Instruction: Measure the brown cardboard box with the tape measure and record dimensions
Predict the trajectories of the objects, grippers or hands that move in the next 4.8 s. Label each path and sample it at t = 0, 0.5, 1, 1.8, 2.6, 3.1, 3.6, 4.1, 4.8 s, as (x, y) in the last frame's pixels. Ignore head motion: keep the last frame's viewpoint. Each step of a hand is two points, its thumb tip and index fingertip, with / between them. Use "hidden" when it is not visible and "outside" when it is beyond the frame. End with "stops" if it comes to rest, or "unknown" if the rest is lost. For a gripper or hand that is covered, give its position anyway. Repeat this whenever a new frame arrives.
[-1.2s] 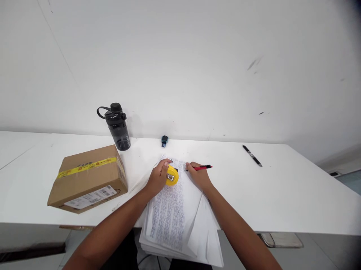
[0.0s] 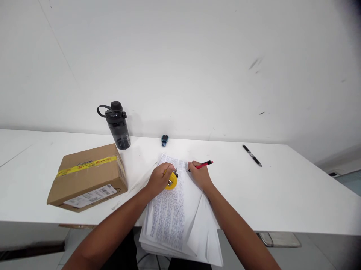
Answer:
yellow tape measure: (171, 181) (172, 180) (171, 179) (172, 180) (170, 176) (169, 174) (166, 178) hidden (73, 208)
red and black pen: (201, 166) (202, 165) (203, 164) (203, 164) (198, 170) (198, 170) (172, 167) stops
left hand: (172, 166)/(175, 171) (172, 166)/(175, 171) (172, 165)/(174, 170) (172, 166)/(175, 171) (168, 164)/(170, 161) (167, 163)/(163, 163) (167, 167)/(163, 164) unknown
right hand: (189, 163)/(191, 171) (190, 163)/(192, 171) (192, 162)/(195, 171) (192, 162)/(195, 171) (189, 161)/(187, 162) (189, 161)/(187, 163) (192, 161)/(188, 152) unknown

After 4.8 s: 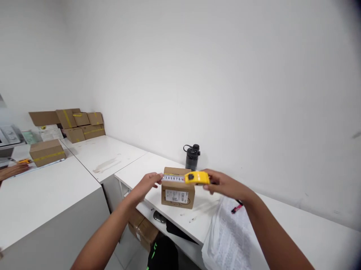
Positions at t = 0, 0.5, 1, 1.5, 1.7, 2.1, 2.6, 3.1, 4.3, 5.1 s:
brown cardboard box with yellow tape: (178, 188) (178, 188) (178, 188) (178, 188) (178, 188) (178, 188) (178, 188) hidden (188, 188) (188, 188)
yellow tape measure: (197, 178) (207, 176) (206, 178) (178, 195) (178, 192) (179, 192) (203, 168) (239, 167) (219, 172) (211, 174)
left hand: (163, 175)/(162, 184) (171, 172)/(164, 178) (172, 165)/(165, 170) (185, 163)/(181, 167) (185, 166)/(181, 171) (185, 164)/(182, 168) (200, 154)/(198, 159) unknown
right hand: (205, 189)/(195, 178) (212, 178)/(206, 170) (212, 183)/(207, 173) (177, 201)/(177, 185) (175, 197)/(178, 182) (178, 196)/(182, 178) (207, 176)/(202, 162) (230, 171)/(249, 159) (226, 176)/(219, 163) (216, 176)/(208, 166)

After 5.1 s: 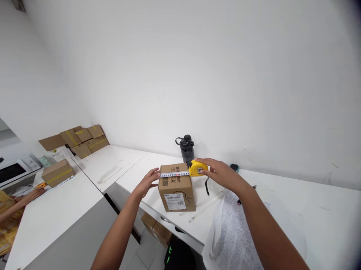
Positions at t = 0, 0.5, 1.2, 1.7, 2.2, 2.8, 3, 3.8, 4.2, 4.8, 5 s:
left hand: (158, 174)/(160, 169) (163, 171)/(164, 166) (161, 180)/(163, 172) (161, 178)/(162, 171) (161, 176)/(162, 170) (160, 179)/(160, 171) (161, 187)/(157, 177) (167, 198)/(157, 184) stops
right hand: (203, 170)/(194, 160) (205, 168)/(195, 159) (200, 167)/(195, 160) (200, 167)/(194, 159) (202, 166)/(193, 158) (192, 169)/(195, 160) (191, 168)/(194, 161) (195, 172)/(196, 163) stops

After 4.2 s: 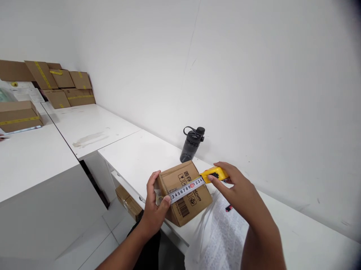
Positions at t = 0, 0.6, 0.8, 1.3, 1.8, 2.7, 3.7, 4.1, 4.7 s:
right hand: (213, 175)/(213, 166) (215, 173)/(214, 162) (214, 174)/(213, 163) (214, 173)/(214, 162) (217, 176)/(216, 167) stops

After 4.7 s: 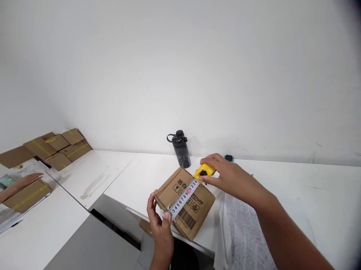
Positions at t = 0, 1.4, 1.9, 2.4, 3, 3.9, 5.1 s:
brown cardboard box with yellow tape: (185, 203) (173, 191) stops
yellow tape measure: (205, 172) outside outside outside (252, 217) (254, 220) (255, 221)
red and black pen: (238, 198) (238, 198) (238, 198) (238, 198) (283, 178) (294, 196) (299, 194)
left hand: (164, 210)/(153, 195) outside outside outside (249, 189)/(260, 214) (250, 190)/(267, 217) (254, 192)/(269, 219)
right hand: (202, 174)/(200, 167) outside unknown

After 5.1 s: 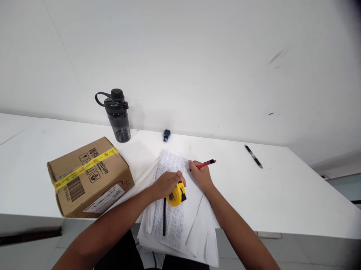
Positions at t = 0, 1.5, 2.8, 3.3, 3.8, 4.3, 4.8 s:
brown cardboard box with yellow tape: (91, 178) (91, 178) (91, 178) (91, 178) (93, 212) (98, 200) outside
yellow tape measure: (177, 194) outside (112, 207) (104, 197) (122, 155) (126, 159) (101, 199)
red and black pen: (204, 164) (175, 177) stops
right hand: (189, 161)/(191, 171) outside/(70, 229) (97, 233)/(91, 191) (85, 223)/(89, 191) (118, 167)/(124, 132) (120, 175)/(124, 141) (110, 210)/(95, 183)

